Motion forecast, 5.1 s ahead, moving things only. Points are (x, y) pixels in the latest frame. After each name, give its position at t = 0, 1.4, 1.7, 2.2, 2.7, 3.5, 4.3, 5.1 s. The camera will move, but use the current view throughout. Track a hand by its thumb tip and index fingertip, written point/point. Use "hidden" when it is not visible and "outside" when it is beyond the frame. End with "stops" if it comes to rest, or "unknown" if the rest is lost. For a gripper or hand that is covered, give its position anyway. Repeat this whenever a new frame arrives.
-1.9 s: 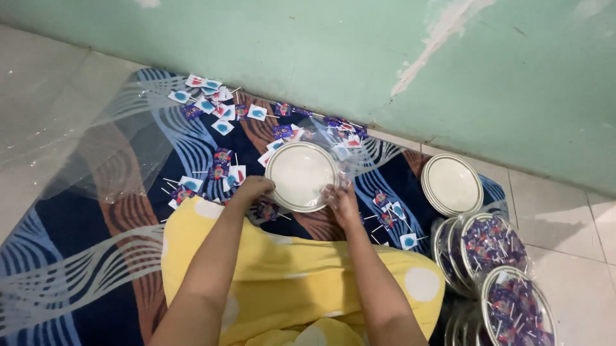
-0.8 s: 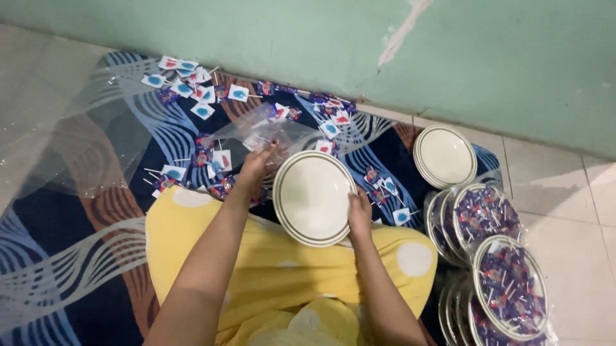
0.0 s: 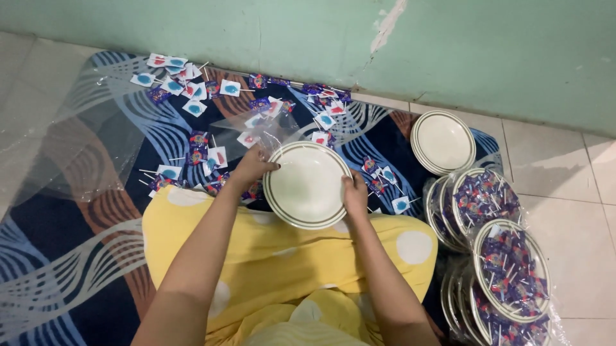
cream plate with striped rim: (307, 185) (321, 135) (308, 138) (328, 124) (304, 131) (302, 136) stops
clear plastic bag: (262, 131) (306, 137) (301, 137) (326, 150) (303, 151) stops
left hand: (281, 164)/(274, 155) (307, 179)/(306, 158) (299, 145)/(283, 147) (306, 208)/(305, 202) (291, 210)/(291, 171) (267, 178)/(272, 175) (274, 150)/(274, 148) (264, 165)/(266, 149)
right hand: (344, 175)/(345, 169) (343, 167)/(356, 160) (334, 169)/(350, 160) (340, 155)/(359, 152) (311, 152)/(326, 153) (352, 186)/(351, 179) (325, 179)/(325, 177) (343, 176)/(354, 164)

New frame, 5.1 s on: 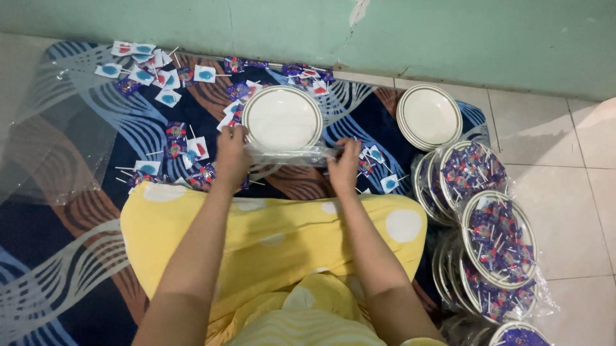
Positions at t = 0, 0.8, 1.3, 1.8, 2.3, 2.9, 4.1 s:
left hand: (245, 152)/(246, 135) (243, 128)/(250, 130) (268, 147)/(251, 136) (252, 165)/(265, 145) (248, 136)/(249, 139) (267, 164)/(264, 135) (233, 140)/(231, 136)
right hand: (328, 157)/(339, 145) (320, 138)/(323, 145) (302, 162)/(318, 140) (327, 135)/(329, 135) (316, 147)/(319, 146) (332, 140)/(325, 146) (309, 172)/(306, 169)

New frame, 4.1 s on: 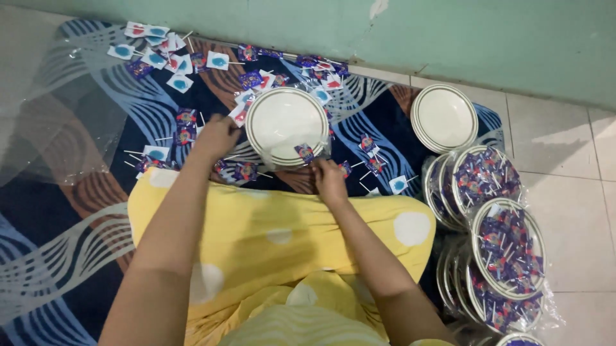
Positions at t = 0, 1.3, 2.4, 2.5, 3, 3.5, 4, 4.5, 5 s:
purple and white wrapped lollipop: (304, 152) (282, 114) stops
purple and white wrapped lollipop: hidden (279, 170) (292, 144) (291, 136) (285, 124) stops
purple and white wrapped lollipop: (398, 185) (398, 185) (387, 176) (387, 173) (356, 162) (308, 143) (306, 128) (296, 128) (296, 128)
left hand: (240, 131)/(237, 128) (284, 175)/(293, 173) (299, 155)/(293, 149) (306, 163)/(299, 146) (313, 153)/(299, 145) (261, 154)/(264, 153) (165, 163)/(161, 147) (168, 145)/(171, 143) (279, 164)/(290, 154)
right hand: (315, 169)/(312, 166) (408, 152)/(405, 145) (396, 182)/(395, 172) (394, 182)/(396, 168) (361, 174)/(362, 162) (303, 162)/(304, 149) (290, 148)/(302, 149) (317, 159)/(312, 156) (346, 169)/(339, 160)

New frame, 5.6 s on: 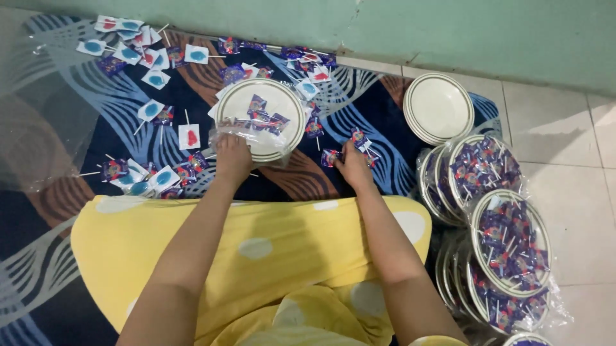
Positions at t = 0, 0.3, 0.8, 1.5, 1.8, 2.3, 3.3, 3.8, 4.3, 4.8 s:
purple and white wrapped lollipop: (329, 159) (334, 160) (291, 164) (253, 136) (252, 117) hidden hidden hidden hidden hidden
purple and white wrapped lollipop: (228, 170) (228, 170) (228, 170) (228, 170) (228, 170) (229, 172) (272, 137) hidden hidden hidden
purple and white wrapped lollipop: hidden hidden hidden hidden (195, 159) (183, 134) (231, 164) (252, 135) hidden hidden
purple and white wrapped lollipop: (314, 127) (314, 127) (314, 127) (314, 127) (314, 127) (314, 127) (314, 127) (314, 127) (318, 135) (272, 144)
left hand: (248, 148)/(241, 144) (265, 149)/(248, 140) (254, 159)/(256, 150) (202, 173)/(203, 150) (196, 166)/(194, 149) (186, 130)/(186, 128) (219, 172)/(230, 160) (258, 160)/(248, 137) (262, 160)/(260, 140) (142, 145)/(134, 136)
right hand: (334, 161)/(344, 154) (351, 165)/(351, 162) (306, 176)/(306, 165) (261, 158)/(258, 144) (256, 162)/(248, 132) (249, 177)/(251, 174) (256, 153)/(267, 146) (324, 153)/(320, 145) (324, 152)/(319, 149) (276, 171)/(276, 164)

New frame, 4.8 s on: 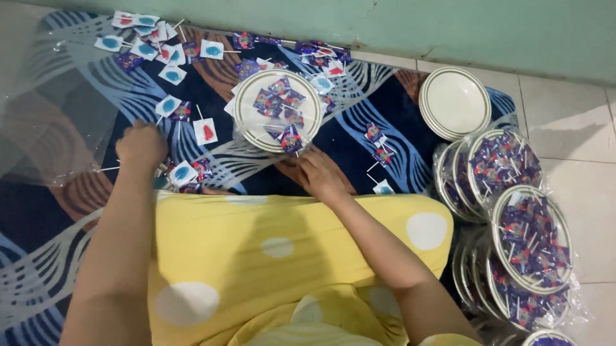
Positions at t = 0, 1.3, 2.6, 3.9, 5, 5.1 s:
purple and white wrapped lollipop: (167, 106) (264, 157) hidden hidden hidden hidden
purple and white wrapped lollipop: (373, 133) (373, 133) (375, 134) (277, 147) hidden hidden
purple and white wrapped lollipop: hidden hidden hidden hidden (162, 162) (169, 137)
purple and white wrapped lollipop: (133, 165) (133, 165) (133, 165) (133, 165) (118, 149) (117, 147)
left hand: (161, 141)/(152, 132) (233, 167)/(238, 160) (252, 139)/(256, 139) (266, 131)/(264, 136) (157, 155)/(153, 149) (172, 146)/(162, 135)
right hand: (296, 167)/(296, 160) (379, 147)/(375, 142) (383, 144)/(385, 143) (291, 166)/(289, 159) (354, 148)/(350, 138) (378, 149)/(377, 142)

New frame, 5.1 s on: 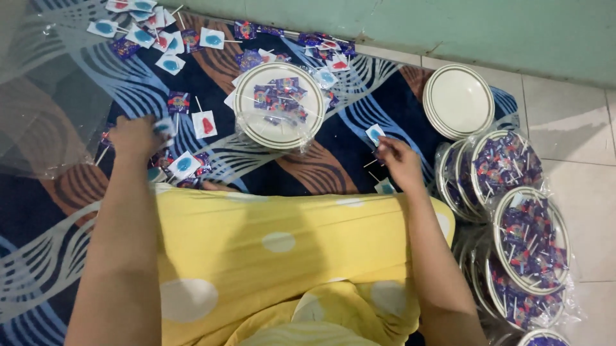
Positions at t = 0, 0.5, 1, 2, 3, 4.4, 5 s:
purple and white wrapped lollipop: (164, 128) (217, 127) (283, 127) hidden hidden hidden hidden
purple and white wrapped lollipop: (375, 134) (375, 134) (375, 134) (376, 132) (299, 140) hidden hidden
purple and white wrapped lollipop: (382, 153) (382, 153) (382, 153) (382, 153) (382, 153) (354, 146) (290, 133)
purple and white wrapped lollipop: (184, 165) (184, 165) (184, 165) (184, 165) (184, 165) (188, 138) (216, 113)
left hand: (167, 137)/(156, 125) (218, 137)/(214, 124) (279, 131)/(278, 130) (305, 138)/(307, 136) (175, 185)/(168, 159) (180, 154)/(169, 139) (195, 136)/(204, 129)
right hand: (381, 146)/(380, 139) (370, 147)/(369, 144) (367, 151)/(365, 146) (386, 149)/(391, 146) (315, 151)/(316, 149) (358, 165)/(365, 164) (295, 146)/(296, 145)

